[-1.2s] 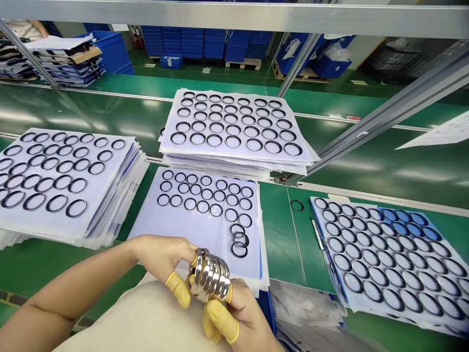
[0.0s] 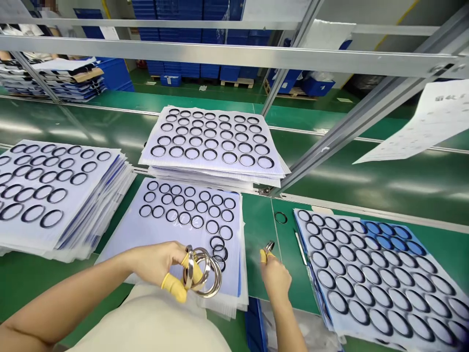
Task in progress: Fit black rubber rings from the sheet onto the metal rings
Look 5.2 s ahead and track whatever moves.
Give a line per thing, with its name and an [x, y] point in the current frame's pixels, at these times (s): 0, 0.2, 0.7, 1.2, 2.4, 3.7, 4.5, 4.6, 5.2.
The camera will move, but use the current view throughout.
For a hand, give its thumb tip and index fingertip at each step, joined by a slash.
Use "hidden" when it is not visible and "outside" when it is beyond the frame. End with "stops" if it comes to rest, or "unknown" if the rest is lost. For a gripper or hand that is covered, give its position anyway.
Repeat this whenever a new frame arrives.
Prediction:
bunch of shiny metal rings: [202, 272] [205, 270] [217, 270] [207, 283] [189, 298] [154, 260] [137, 252] [142, 251] hidden
left hand: [184, 318]/[191, 293] [187, 321]/[194, 295] [207, 304]/[211, 290] [189, 300]/[181, 297] [183, 288]/[183, 315] [142, 254]/[156, 261] [113, 255]/[122, 253] [114, 256]/[121, 253] [134, 257]/[138, 255]
right hand: [264, 254]/[263, 260] [262, 250]/[264, 254] [230, 286]/[205, 291] [196, 306]/[193, 321] outside/[178, 276] [144, 271]/[145, 273] [138, 259]/[134, 255] [144, 259]/[140, 254] [167, 268]/[166, 258]

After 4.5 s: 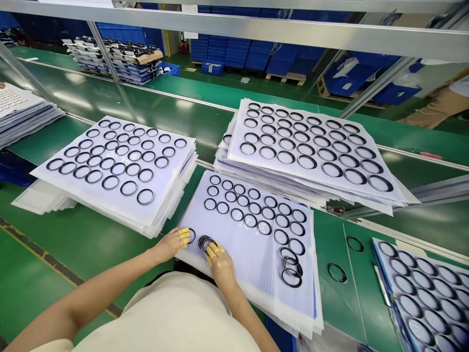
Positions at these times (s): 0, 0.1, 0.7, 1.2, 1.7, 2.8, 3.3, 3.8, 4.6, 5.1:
bunch of shiny metal rings: [291, 267] [291, 267] [291, 267] [291, 267] [292, 267] [301, 269] [283, 257] [318, 285] [290, 273] [287, 263]
left hand: [185, 242]/[192, 242] [185, 244]/[190, 242] [205, 249]/[207, 249] [226, 249]/[227, 251] [285, 257]/[284, 258] [304, 274]/[305, 277] [299, 261]/[297, 262] [345, 285]/[319, 281] [283, 257]/[291, 248] [283, 255]/[291, 243]
right hand: [210, 253]/[204, 248] [215, 255]/[210, 248] [239, 270]/[236, 259] [288, 287]/[285, 279] [300, 291]/[292, 282] [330, 294]/[324, 284] [298, 277]/[295, 279] [340, 293]/[318, 291] [313, 290]/[287, 279] [292, 272]/[275, 270]

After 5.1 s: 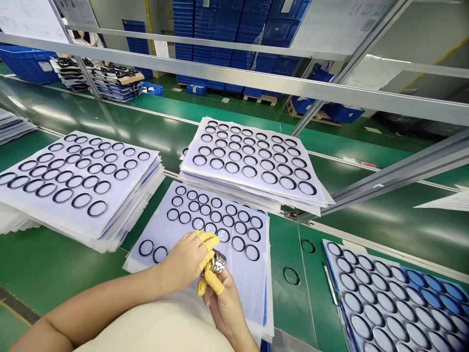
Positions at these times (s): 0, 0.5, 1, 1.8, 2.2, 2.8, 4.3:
bunch of shiny metal rings: [215, 262] [224, 285] [224, 294] [225, 284] [233, 283] [237, 285] [234, 299]
left hand: [209, 254]/[219, 242] [219, 308]/[233, 272] [208, 281]/[211, 263] [215, 306]/[223, 308] [215, 273]/[225, 310] [226, 296]/[230, 297] [207, 332]/[213, 321]
right hand: [207, 267]/[202, 269] [205, 304]/[188, 296] [217, 300]/[200, 302] [203, 322]/[200, 262] [206, 344]/[212, 254] [218, 317]/[213, 269] [222, 329]/[209, 328]

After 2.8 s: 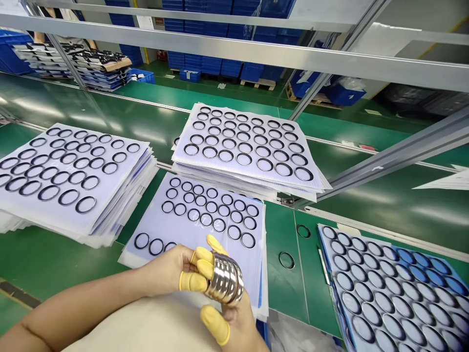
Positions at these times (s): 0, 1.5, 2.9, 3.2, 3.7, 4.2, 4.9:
bunch of shiny metal rings: [224, 279] [222, 292] [253, 311] [267, 304] [234, 274] [237, 277] [255, 292]
left hand: [213, 290]/[219, 289] [194, 327]/[202, 314] [251, 335]/[234, 323] [264, 314]/[255, 316] [212, 272]/[217, 270] [210, 279]/[216, 275] [223, 290]/[223, 289]
right hand: [206, 311]/[201, 263] [208, 324]/[197, 322] [238, 343]/[218, 296] [250, 329]/[232, 296] [234, 280]/[227, 275] [237, 285]/[231, 282] [252, 297]/[249, 292]

